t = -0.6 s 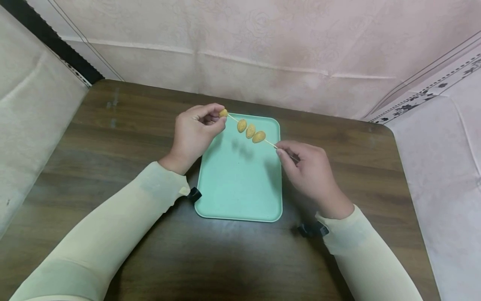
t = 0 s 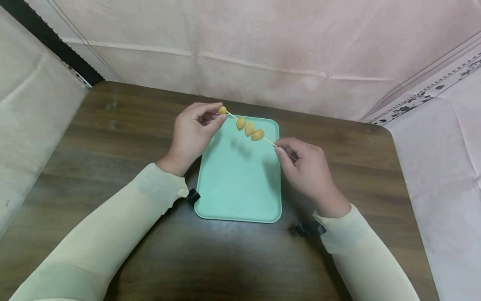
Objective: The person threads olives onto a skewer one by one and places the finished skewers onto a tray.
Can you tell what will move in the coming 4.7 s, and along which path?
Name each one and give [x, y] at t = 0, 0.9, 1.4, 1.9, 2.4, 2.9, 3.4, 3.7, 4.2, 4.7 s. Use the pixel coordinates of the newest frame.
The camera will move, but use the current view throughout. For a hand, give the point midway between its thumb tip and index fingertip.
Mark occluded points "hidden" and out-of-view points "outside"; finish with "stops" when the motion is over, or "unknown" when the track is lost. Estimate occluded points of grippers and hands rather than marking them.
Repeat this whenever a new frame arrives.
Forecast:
wooden skewer with olives: [258, 135] [255, 138] [257, 139] [253, 138] [256, 137] [257, 137] [260, 134] [266, 134] [267, 135] [265, 138]
yellow-green olive: [222, 110] [222, 111] [222, 115] [226, 117] [230, 118] [233, 118] [235, 119] [241, 119] [243, 122] [241, 127]
left hand: [222, 110] [222, 113] [222, 115] [225, 118] [229, 119] [231, 119] [234, 120] [225, 110] [211, 120] [211, 122]

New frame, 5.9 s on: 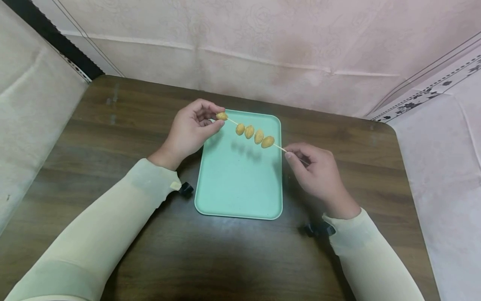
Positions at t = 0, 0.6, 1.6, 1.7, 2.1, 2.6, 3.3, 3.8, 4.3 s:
wooden skewer with olives: [268, 142] [266, 142] [262, 142] [262, 142] [262, 142] [261, 144] [254, 156] [254, 148] [250, 151]
yellow-green olive: [222, 116] [223, 116] [227, 118] [227, 119] [229, 120] [230, 122] [234, 133] [245, 124] [245, 123]
left hand: [221, 116] [222, 115] [226, 120] [227, 121] [228, 122] [229, 124] [232, 130] [220, 124] [215, 124]
right hand: [285, 153] [283, 153] [278, 153] [278, 154] [277, 154] [277, 156] [264, 177] [263, 169] [254, 174]

